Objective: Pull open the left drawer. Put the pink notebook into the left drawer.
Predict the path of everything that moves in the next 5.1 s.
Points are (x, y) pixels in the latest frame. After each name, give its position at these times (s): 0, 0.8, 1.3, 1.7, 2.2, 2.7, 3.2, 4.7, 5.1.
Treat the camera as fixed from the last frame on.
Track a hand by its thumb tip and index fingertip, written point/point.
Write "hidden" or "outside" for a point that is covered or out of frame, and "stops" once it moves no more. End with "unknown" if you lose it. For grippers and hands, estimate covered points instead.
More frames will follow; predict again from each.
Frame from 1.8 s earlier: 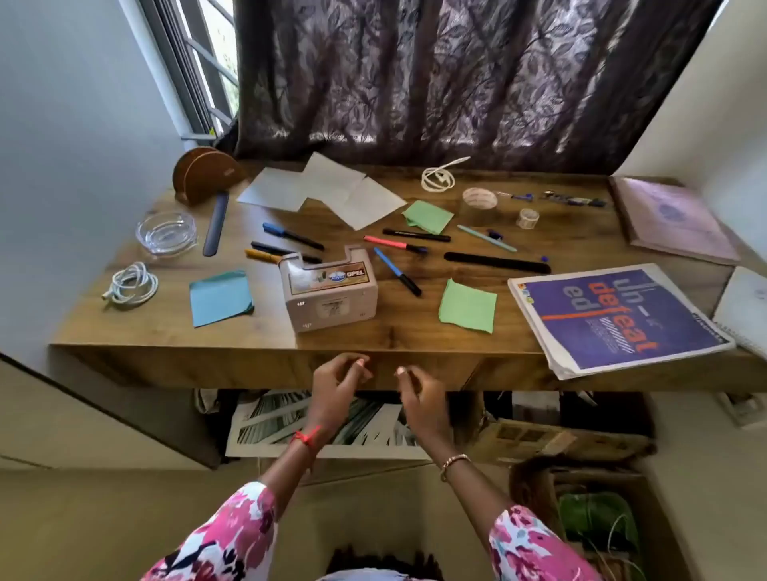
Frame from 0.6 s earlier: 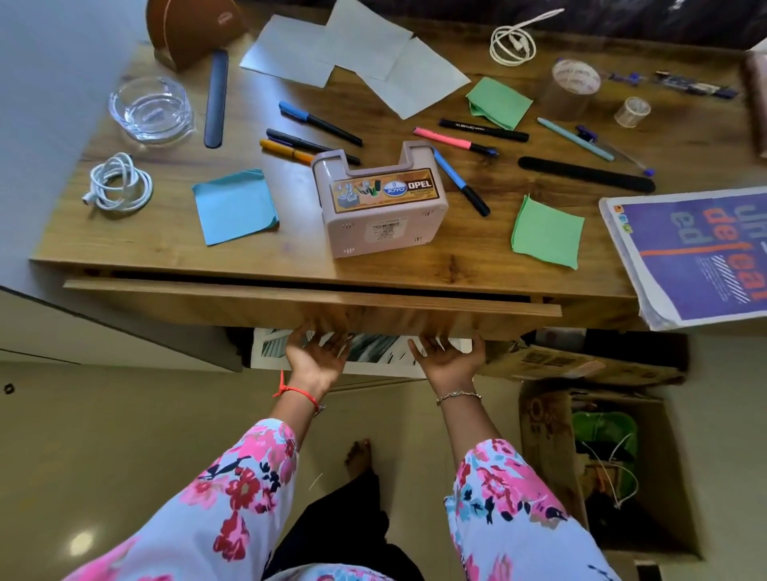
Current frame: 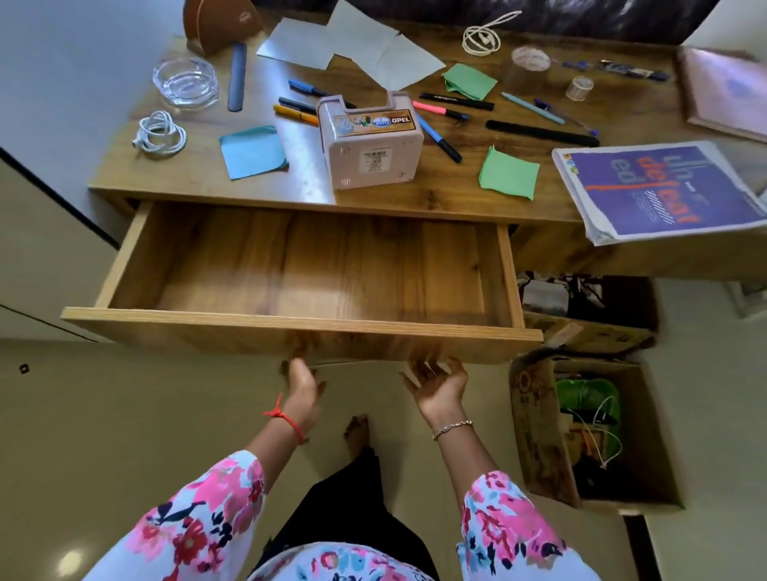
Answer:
wooden desk drawer: (312, 283) (318, 284) (319, 306) (324, 329) (333, 324) (321, 294) stops
left hand: (305, 350)/(318, 352) (307, 376)/(300, 364) (297, 461)/(293, 451) (292, 548)/(281, 552) (292, 544)/(283, 532) (315, 500)/(315, 460) (389, 502)/(380, 403) outside (762, 175)/(742, 141)
right hand: (432, 358)/(430, 355) (366, 385)/(365, 369) (355, 469)/(361, 451) (353, 552)/(358, 542) (350, 555)/(355, 547) (339, 535)/(344, 527) (417, 478)/(439, 417) outside outside

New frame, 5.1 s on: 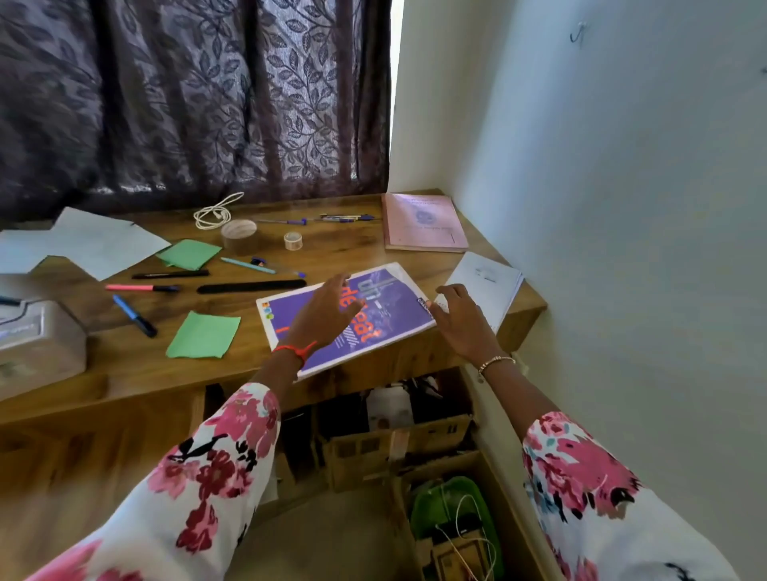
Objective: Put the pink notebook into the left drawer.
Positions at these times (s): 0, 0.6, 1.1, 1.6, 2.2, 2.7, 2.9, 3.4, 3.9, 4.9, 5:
pink notebook: (424, 222) (424, 222) (422, 222) (424, 220) (407, 221) (352, 289) (328, 327) (218, 483) outside outside outside
left hand: (362, 302)/(349, 278) (385, 237)/(376, 227) (398, 224)/(394, 228) (398, 215)/(392, 218) (370, 227)/(366, 225) (279, 318)/(289, 315) (234, 363)/(249, 356) outside outside outside outside
right hand: (430, 303)/(436, 292) (435, 235)/(447, 233) (439, 225)/(458, 231) (445, 212)/(458, 218) (443, 216)/(451, 227) (391, 295)/(397, 304) (369, 340)/(369, 352) outside/(252, 546) outside outside outside

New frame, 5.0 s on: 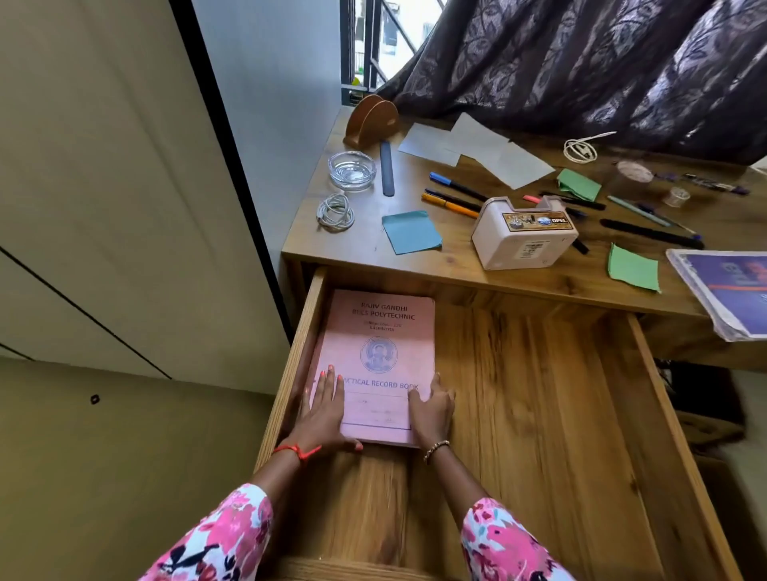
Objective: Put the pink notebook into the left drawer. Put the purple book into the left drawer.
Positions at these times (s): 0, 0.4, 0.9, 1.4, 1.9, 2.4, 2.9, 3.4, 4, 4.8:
pink notebook: (375, 364) (375, 362) (359, 333) stops
purple book: (731, 291) (731, 291) (731, 291) (731, 291) (731, 291) (731, 291) (735, 296) (729, 298) (762, 285) (712, 374)
left hand: (365, 443)/(336, 369) (356, 433)/(336, 367) (495, 419)/(470, 362) outside outside outside (736, 300)/(699, 291) (737, 295)/(701, 291) outside/(741, 268) (693, 391)/(656, 364)
right hand: (412, 389)/(437, 376) (415, 390)/(418, 388) (532, 387)/(530, 379) outside outside outside outside outside outside outside

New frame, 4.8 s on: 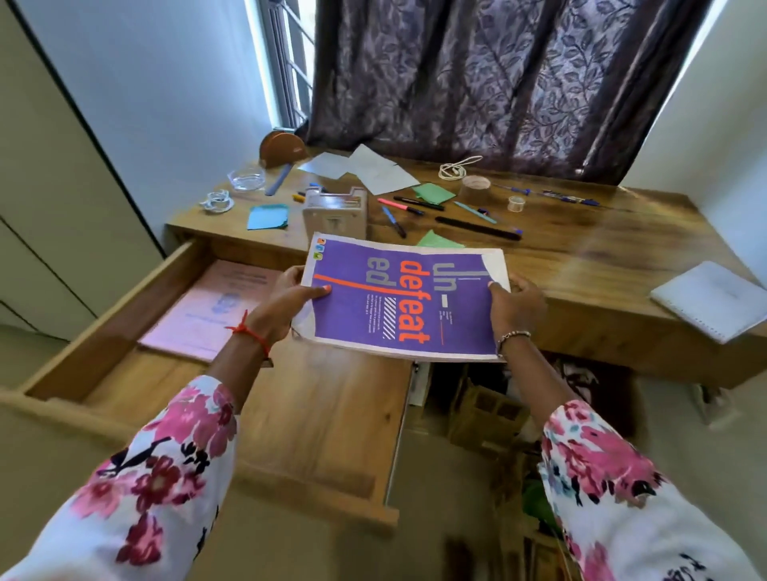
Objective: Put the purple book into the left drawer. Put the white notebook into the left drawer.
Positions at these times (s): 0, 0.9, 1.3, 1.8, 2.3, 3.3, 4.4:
purple book: (404, 298) (315, 332) (334, 328) (341, 331) (345, 322) stops
left hand: (332, 285)/(321, 271) (249, 337)/(250, 314) (275, 338)/(279, 309) (278, 354)/(300, 316) (286, 345)/(302, 307) (379, 318)/(400, 277) (648, 317)/(657, 284)
right hand: (496, 280)/(510, 275) (388, 313)/(400, 304) (392, 315)/(406, 305) (335, 365)/(359, 328) (339, 354)/(363, 321) (422, 331)/(447, 303) (714, 336)/(735, 314)

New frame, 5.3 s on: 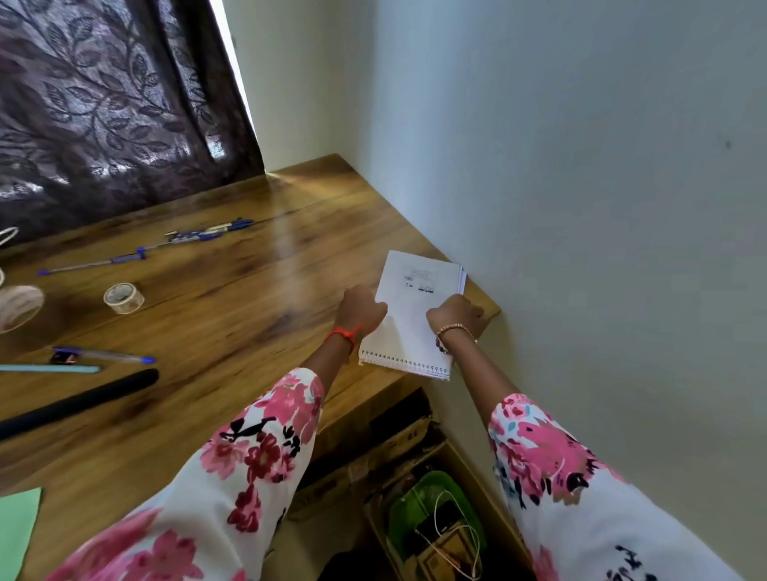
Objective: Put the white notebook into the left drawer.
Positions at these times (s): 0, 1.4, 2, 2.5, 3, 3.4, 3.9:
white spiral notebook: (413, 313) outside outside outside outside outside outside
left hand: (378, 307)/(377, 314) outside outside outside outside outside outside
right hand: (439, 311)/(446, 312) outside outside outside outside outside outside

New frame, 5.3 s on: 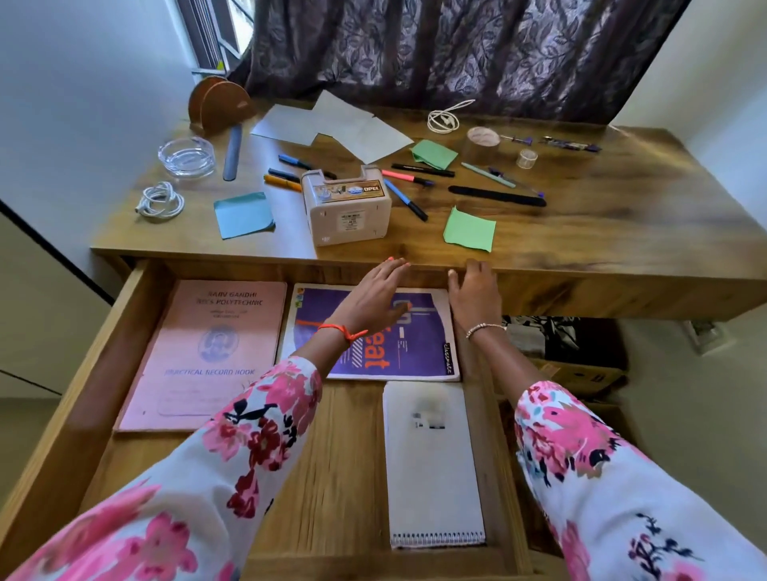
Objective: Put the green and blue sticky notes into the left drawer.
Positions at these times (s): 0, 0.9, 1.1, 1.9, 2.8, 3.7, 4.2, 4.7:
green sticky note pad: (470, 230) (472, 228) (460, 229) (346, 409) stops
blue sticky note pad: (243, 216) (243, 216) (243, 216) (243, 216) (243, 216) (243, 216) (246, 218) (261, 263)
left hand: (408, 300)/(406, 256) (429, 277)/(416, 242) (419, 289)/(407, 245) (321, 445)/(317, 372) (310, 406)/(316, 359) (211, 260)/(207, 230) (213, 259)/(207, 231) (233, 317)/(203, 278)
right hand: (454, 269)/(465, 263) (474, 244)/(487, 240) (464, 250)/(467, 248) (356, 434)/(360, 428) (347, 375)/(360, 388) (246, 215)/(271, 211) (268, 224)/(281, 218) (282, 282)/(280, 277)

